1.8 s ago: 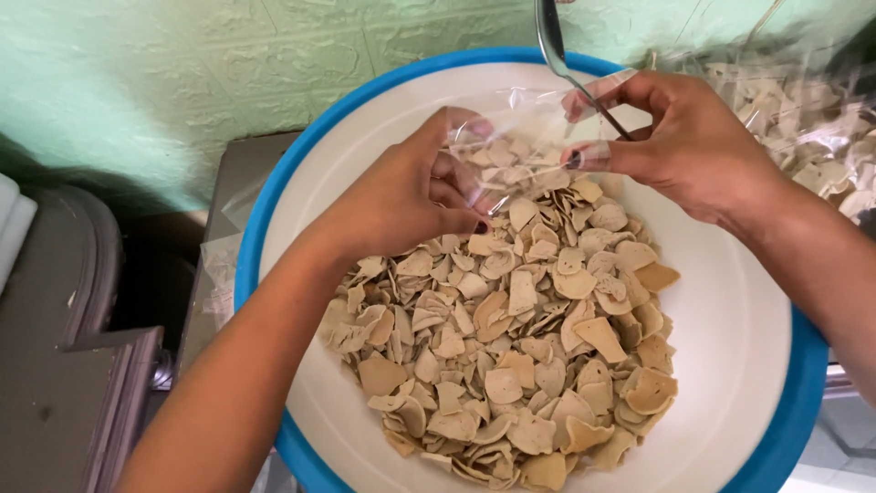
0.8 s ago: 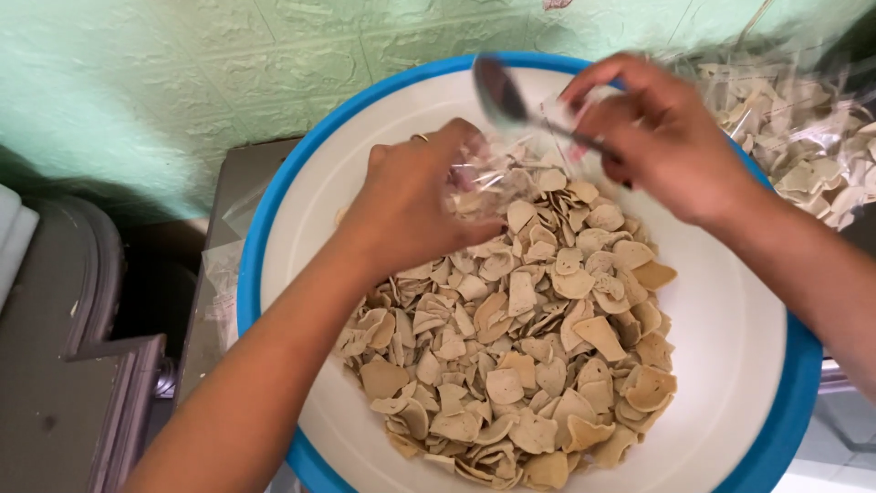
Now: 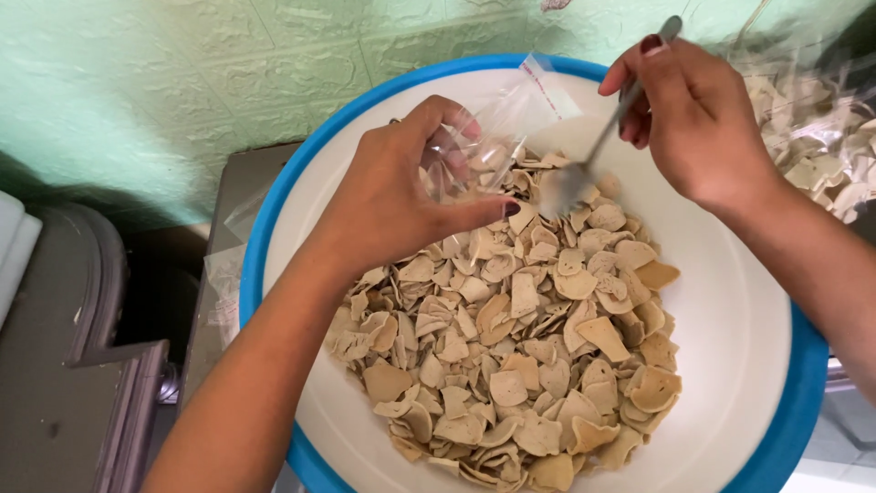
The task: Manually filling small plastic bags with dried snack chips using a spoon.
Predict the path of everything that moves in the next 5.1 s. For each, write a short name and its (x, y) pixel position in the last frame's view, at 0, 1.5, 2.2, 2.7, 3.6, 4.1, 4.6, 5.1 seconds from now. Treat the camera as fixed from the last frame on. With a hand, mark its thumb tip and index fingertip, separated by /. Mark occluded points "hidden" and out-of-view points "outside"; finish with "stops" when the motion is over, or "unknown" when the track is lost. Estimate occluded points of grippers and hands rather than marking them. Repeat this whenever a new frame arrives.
metal spoon: (602, 141) (569, 236) (599, 159) (616, 123) (613, 105) (606, 160) (573, 175) (561, 184)
small clear plastic bag: (486, 144) (487, 153) (479, 183) (478, 206) (483, 151) stops
left hand: (511, 214)/(474, 142) (514, 219)/(479, 155) (477, 259)/(452, 183) (485, 275)/(462, 199) (503, 225)/(471, 174) stops
right hand: (657, 42)/(607, 97) (562, 179)/(561, 192) (641, 71)/(629, 83) (689, 42)/(671, 49) (736, 35)/(688, 43) (603, 77)/(622, 104) (558, 135)/(586, 153) (543, 170)/(581, 181)

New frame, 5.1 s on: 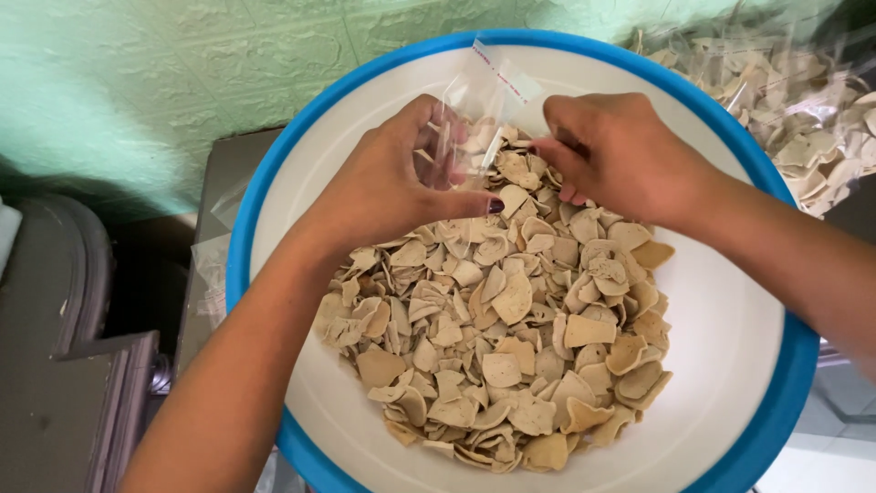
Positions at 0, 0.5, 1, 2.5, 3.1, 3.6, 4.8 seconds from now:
metal spoon: (554, 163) (543, 172) (590, 186) (579, 136) (536, 179) (509, 160) (532, 118)
small clear plastic bag: (471, 126) (470, 126) (470, 124) (439, 164) (490, 197) (498, 202) (474, 139)
left hand: (499, 208)/(456, 151) (497, 207)/(455, 151) (488, 205)/(457, 148) (442, 236)/(405, 168) (498, 274)/(474, 199) (493, 258)/(494, 163) (473, 190)/(456, 151)
right hand: (536, 149)/(574, 160) (553, 161)/(583, 167) (626, 174)/(621, 180) (597, 108)/(631, 138) (556, 159)/(592, 183) (576, 133)/(548, 136) (596, 89)/(587, 89)

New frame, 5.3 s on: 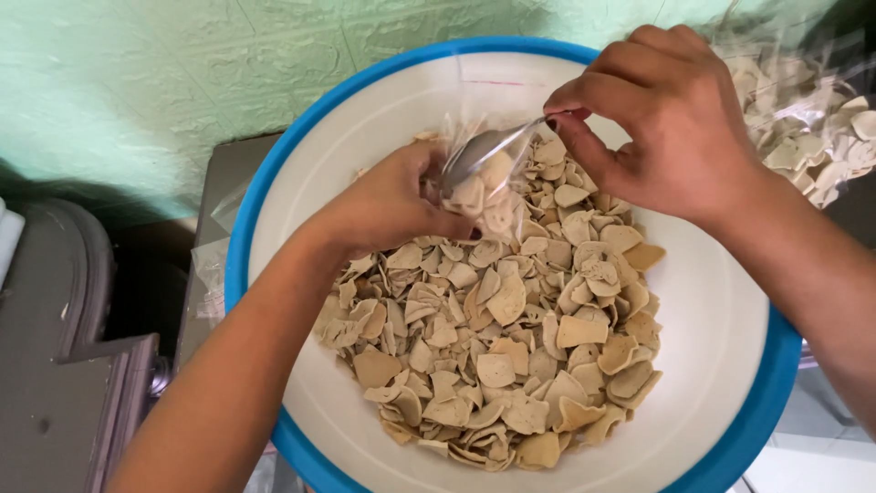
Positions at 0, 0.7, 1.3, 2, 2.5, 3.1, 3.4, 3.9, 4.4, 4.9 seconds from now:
metal spoon: (513, 134) (552, 88) (508, 115) (523, 81) (496, 64) (585, 157) (539, 201) (537, 178) (536, 155) (569, 136)
small clear plastic bag: (482, 157) (467, 123) (485, 125) (466, 120) (469, 130) (442, 105) (442, 103) (449, 112) (445, 109) (441, 128)
left hand: (474, 237)/(468, 180) (464, 206)/(460, 149) (478, 212)/(479, 142) (468, 194)/(471, 145) (473, 200)/(476, 146) (466, 175)/(458, 121) (464, 162)/(459, 124) (469, 168)/(464, 136) (455, 169)/(451, 132) (432, 191)/(432, 154)
right hand: (555, 102)/(556, 108) (618, 72)/(625, 68) (549, 90)/(560, 88) (588, 52)/(603, 59) (576, 50)/(587, 60) (634, 151)/(643, 152) (581, 185)/(601, 188) (561, 161)/(580, 167) (560, 152)/(575, 157) (596, 99)/(635, 133)

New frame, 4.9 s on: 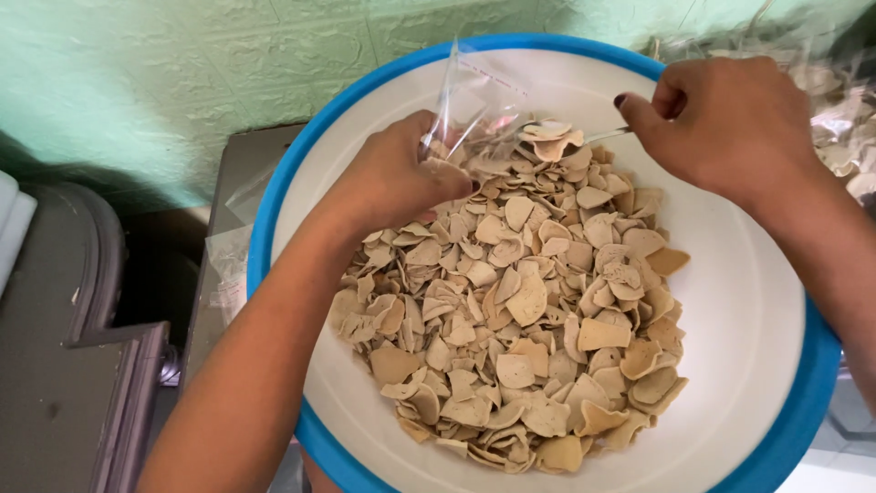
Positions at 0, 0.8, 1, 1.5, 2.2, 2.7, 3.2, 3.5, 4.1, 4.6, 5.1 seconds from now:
metal spoon: (597, 137) (554, 99) (601, 16) (592, 132) (561, 171) (598, 152) (573, 151) (585, 139) (611, 131) (555, 152) outside
small clear plastic bag: (474, 123) (494, 135) (490, 117) (446, 82) (450, 87) (452, 87) (447, 82) (447, 86) (461, 157) (504, 170) (490, 104)
left hand: (462, 186)/(461, 149) (498, 191)/(494, 155) (495, 166)/(491, 134) (472, 121)/(460, 79) (476, 136)/(465, 76) (479, 139)/(469, 82) (466, 143)/(452, 99) (458, 149)/(445, 108) (449, 221)/(452, 172) (494, 238)/(510, 172) (486, 184)/(478, 93)
right hand: (626, 100)/(665, 135) (600, 86)/(620, 87) (674, 12)/(685, 39) (628, 120)/(655, 124) (626, 157)/(626, 171) (616, 151)/(621, 156) (598, 146)/(615, 153) (613, 114)/(640, 134) (646, 89)/(677, 126) (591, 143)/(588, 139) (722, 1)/(712, 19)

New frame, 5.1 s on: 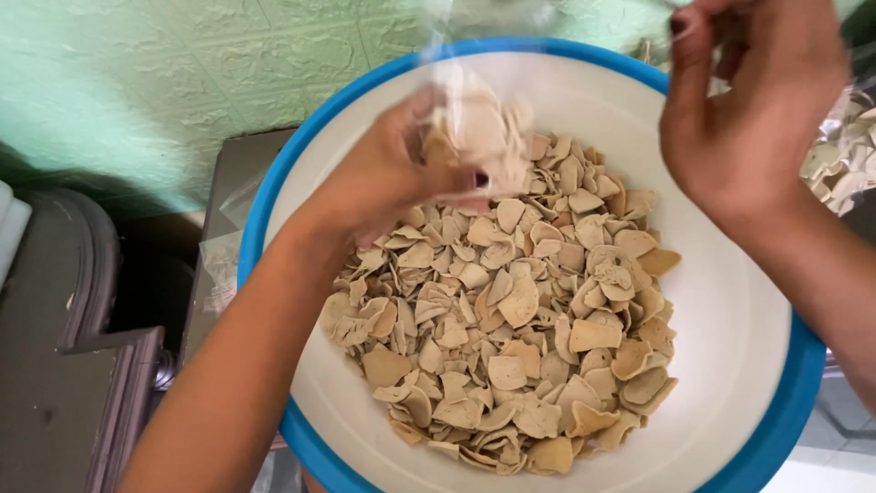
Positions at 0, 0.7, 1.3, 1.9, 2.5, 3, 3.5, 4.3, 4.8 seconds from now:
metal spoon: (664, 4) (590, 41) (563, 132) (585, 145) (549, 172) (548, 149) (543, 135) (575, 99) (577, 86)
small clear plastic bag: (479, 110) (444, 77) (434, 80) (440, 89) (442, 89) (443, 93) (422, 87) (412, 96) (442, 137)
left hand: (476, 189)/(468, 98) (472, 140)/(450, 42) (471, 144)/(442, 45) (465, 133)/(447, 63) (468, 140)/(453, 71) (470, 141)/(455, 78) (445, 131)/(426, 79) (431, 148)/(397, 90) (449, 203)/(423, 125)
right hand: (706, 7)/(697, 24) (652, 58)/(662, 48) (616, 128)/(607, 117) (630, 95)/(628, 102) (570, 181)/(577, 180) (575, 152)/(574, 168) (577, 135)/(582, 156) (623, 96)/(641, 108) (629, 86)/(643, 99)

